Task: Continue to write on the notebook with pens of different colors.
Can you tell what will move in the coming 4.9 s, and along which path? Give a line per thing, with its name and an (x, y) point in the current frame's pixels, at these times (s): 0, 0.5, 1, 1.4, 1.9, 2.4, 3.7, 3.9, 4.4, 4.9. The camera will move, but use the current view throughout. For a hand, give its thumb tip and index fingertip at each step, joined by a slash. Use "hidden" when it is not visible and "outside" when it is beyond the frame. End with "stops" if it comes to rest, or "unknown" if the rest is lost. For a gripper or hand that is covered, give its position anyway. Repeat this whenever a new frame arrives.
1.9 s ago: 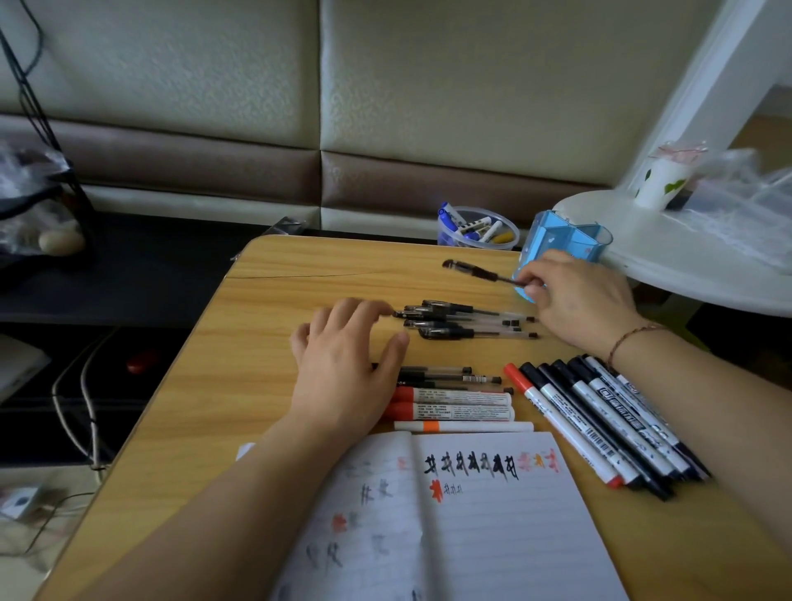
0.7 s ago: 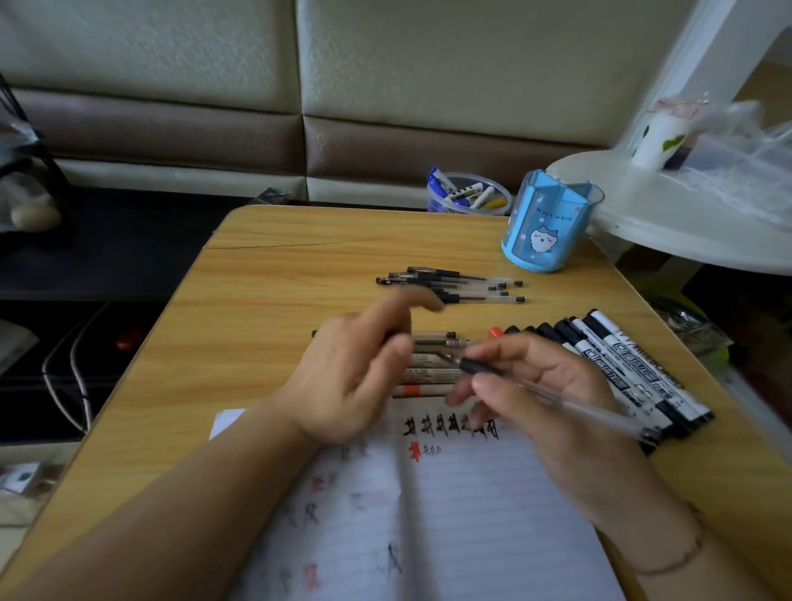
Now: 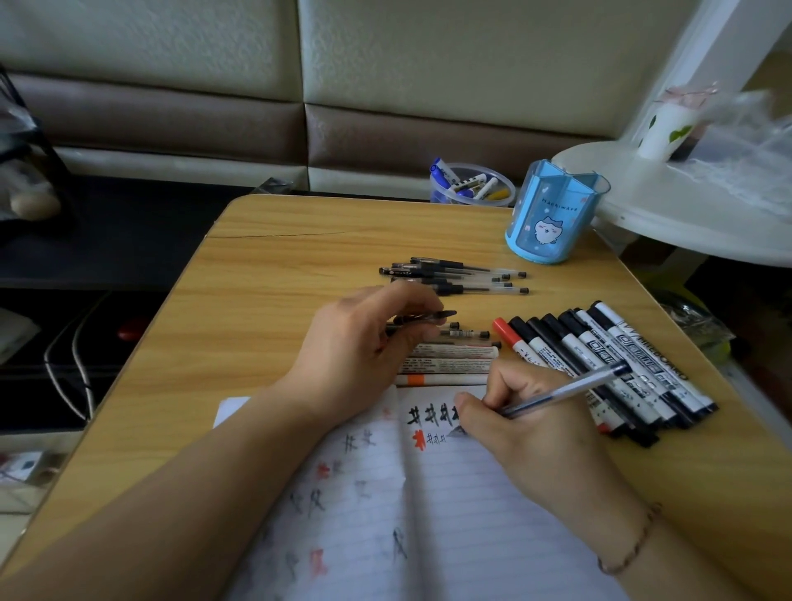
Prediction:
black gel pen with clear barrel: (544, 398) (545, 395) (574, 363) (558, 337) (544, 335) (504, 323) (374, 308) stops
black gel pen with clear barrel: (468, 268) (468, 268) (468, 268) (468, 268) (468, 268) (468, 268) (471, 267) (478, 240) (514, 354) (546, 366)
left hand: (433, 320)/(433, 299) (431, 321)/(445, 310) (436, 334)/(440, 289) (447, 332)/(439, 280) (457, 352)/(472, 315) (426, 313)/(446, 297) (362, 260)/(369, 279) (386, 283)/(369, 245) (473, 343)/(458, 333) (441, 329)/(456, 282)
right hand: (452, 396)/(502, 430) (456, 398)/(503, 427) (495, 347)/(495, 343) (515, 347)/(510, 333) (504, 347)/(491, 334) (504, 336)/(507, 296) (520, 263)/(522, 265) (541, 251)/(540, 253) (511, 339)/(500, 337) (548, 343)/(490, 336)

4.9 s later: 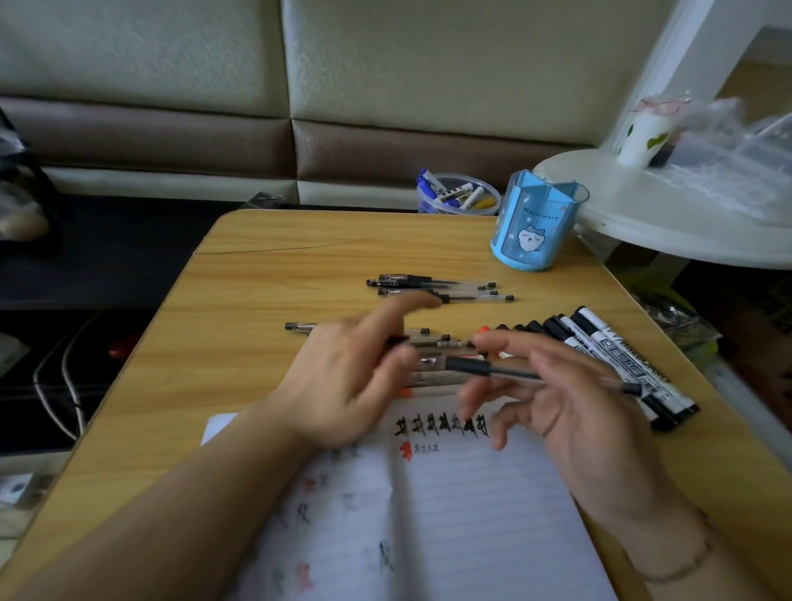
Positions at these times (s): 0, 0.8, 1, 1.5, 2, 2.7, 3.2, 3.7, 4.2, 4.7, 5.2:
black gel pen with clear barrel: (526, 374) (540, 415) (540, 418) (541, 413) (556, 397) (534, 383) (496, 372) (500, 385) (610, 352) (603, 349) hidden
left hand: (422, 341)/(438, 294) (412, 327)/(399, 279) (415, 328)/(398, 286) (414, 333)/(395, 306) (426, 340)/(424, 313) (448, 356)/(458, 339) (426, 337)/(437, 321) (443, 354)/(450, 306) (415, 332)/(431, 292) (393, 312)/(400, 278) (380, 307)/(391, 275)
right hand: (523, 354)/(469, 348) (452, 407)/(505, 438) (455, 407)/(505, 437) (456, 406)/(504, 437) (504, 382)/(490, 378) (506, 377)/(484, 374) (559, 359)/(466, 352) (501, 398)/(489, 367) (616, 352)/(617, 356) (604, 317)/(612, 307) (494, 299)/(498, 294)

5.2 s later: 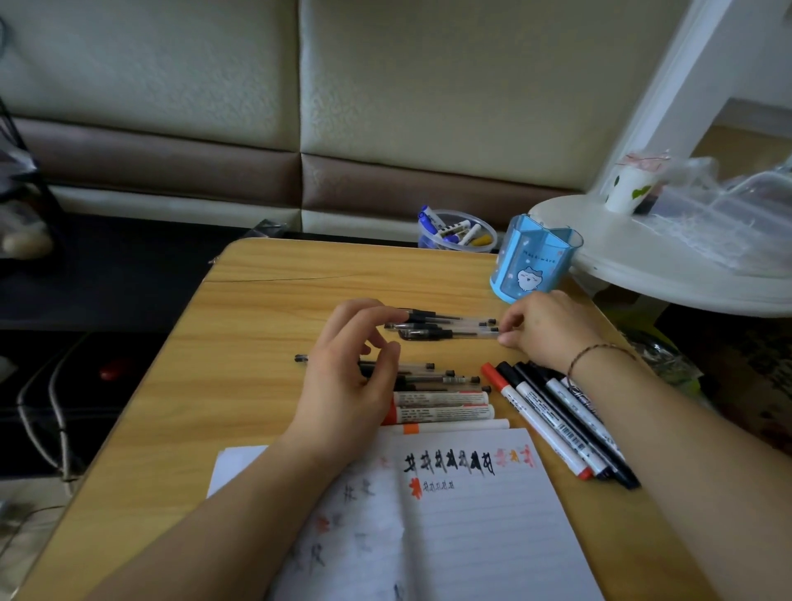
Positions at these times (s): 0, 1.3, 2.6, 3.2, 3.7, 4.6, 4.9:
black gel pen with clear barrel: (443, 318) (538, 430) (550, 434) (557, 422) (522, 417) (605, 389) (604, 390)
left hand: (393, 343)/(404, 314) (400, 346)/(421, 312) (438, 379)/(427, 353) (445, 397)/(440, 373) (458, 414)/(462, 389) (436, 369)/(438, 334) (419, 358)/(427, 325)
right hand: (496, 335)/(499, 331) (470, 425)/(483, 443) (459, 431)/(502, 462) (509, 404)/(503, 409) (498, 409)/(480, 402) (598, 385)/(610, 391) (600, 372)/(606, 379)

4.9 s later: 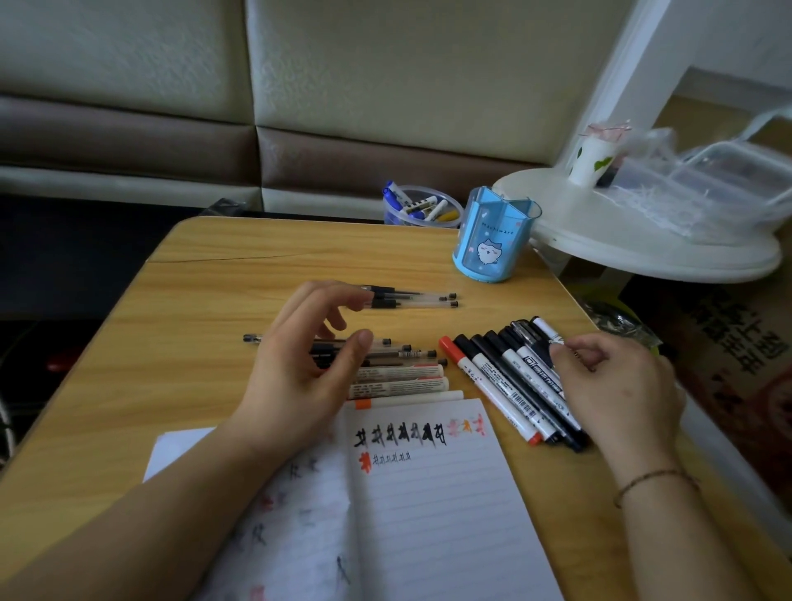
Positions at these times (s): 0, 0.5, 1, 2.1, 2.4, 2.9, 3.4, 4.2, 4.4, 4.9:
black gel pen with clear barrel: (403, 295) (403, 293) (417, 265) (505, 419) (502, 421) (507, 415) (529, 403) (525, 377) (503, 376) (496, 373)
left hand: (366, 331)/(372, 297) (348, 319)/(359, 289) (360, 320)/(347, 260) (362, 327)/(361, 273) (371, 330)/(376, 291) (392, 345)/(389, 307) (390, 360)/(397, 323) (394, 362)/(401, 336) (397, 367)/(406, 341) (404, 366)/(423, 354)
right hand: (552, 340)/(559, 347) (447, 293)/(432, 285) (480, 275)/(475, 266) (425, 411)/(473, 445) (427, 414)/(470, 446) (430, 411)/(472, 440) (483, 383)/(471, 382) (494, 370)/(486, 374) (476, 377)/(466, 374) (476, 377)/(459, 368)

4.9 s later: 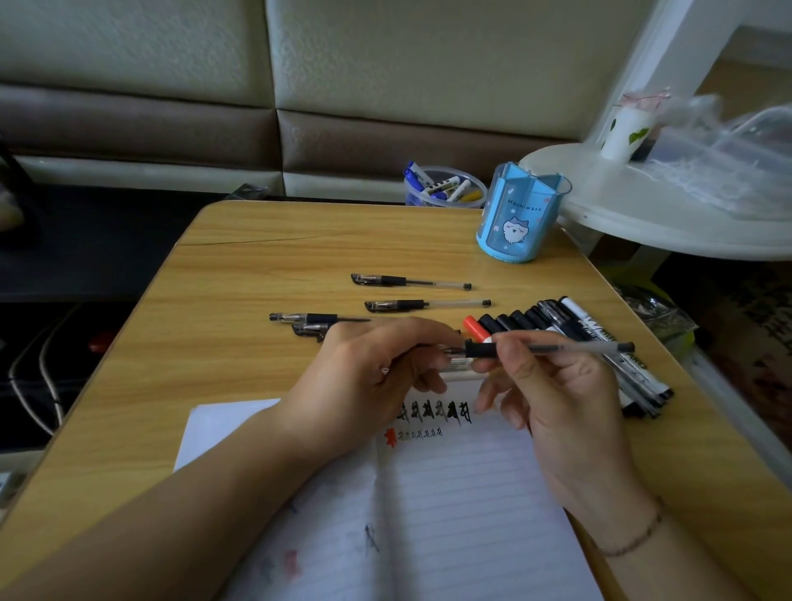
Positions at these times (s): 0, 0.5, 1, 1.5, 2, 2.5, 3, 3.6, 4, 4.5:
black gel pen with clear barrel: (526, 349) (657, 306) (579, 339) (554, 323) (562, 333) (571, 344) (579, 355) stops
black gel pen with clear barrel: (428, 305) (428, 305) (428, 305) (428, 305) (425, 301) (431, 276) (488, 344) (524, 355) (543, 381) (533, 384)
left hand: (429, 343)/(450, 331) (419, 320)/(413, 264) (411, 324)/(419, 279) (393, 309)/(405, 292) (387, 306)/(400, 284) (403, 317)/(400, 255) (435, 352)/(447, 334) (437, 354)/(444, 299) (401, 318)/(404, 270) (413, 319)/(411, 308)
right hand: (505, 352)/(486, 344) (657, 301)/(665, 287) (567, 349)/(576, 343) (522, 320)/(525, 309) (430, 286)/(432, 286) (444, 269)/(437, 267) (457, 337)/(454, 349) (491, 334)/(458, 338) (457, 375)/(500, 407) (460, 385)/(502, 413)

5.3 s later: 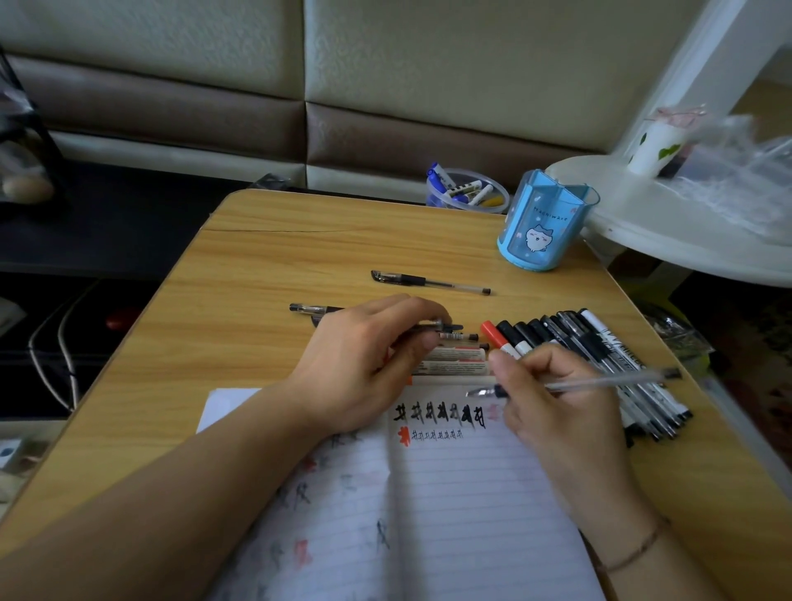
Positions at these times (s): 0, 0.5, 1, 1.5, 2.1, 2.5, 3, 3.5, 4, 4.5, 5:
black gel pen with clear barrel: (573, 384) (548, 365) (526, 364) (587, 330) (644, 304) (567, 359) (570, 361) (573, 363) stops
black gel pen with clear barrel: (431, 283) (431, 283) (431, 283) (431, 283) (431, 283) (431, 283) (430, 281) (430, 279) (515, 360) (568, 410) (562, 405)
left hand: (432, 326)/(442, 314) (449, 346)/(457, 328) (456, 349)/(459, 330) (477, 377)/(465, 262) (424, 314)/(421, 250) (424, 314)/(425, 254) (391, 291)/(388, 237) (415, 290)/(414, 270) (476, 353)/(465, 370) (409, 311)/(439, 283) (443, 348)/(467, 310)
right hand: (492, 363)/(509, 395) (509, 361)/(506, 360) (500, 365)/(483, 353) (575, 331)/(547, 320) (616, 316)/(629, 302) (558, 355)/(566, 351) (473, 288)/(477, 268) (494, 280)/(499, 279) (476, 345)/(487, 363) (479, 393)/(495, 410) (472, 395)/(516, 429)

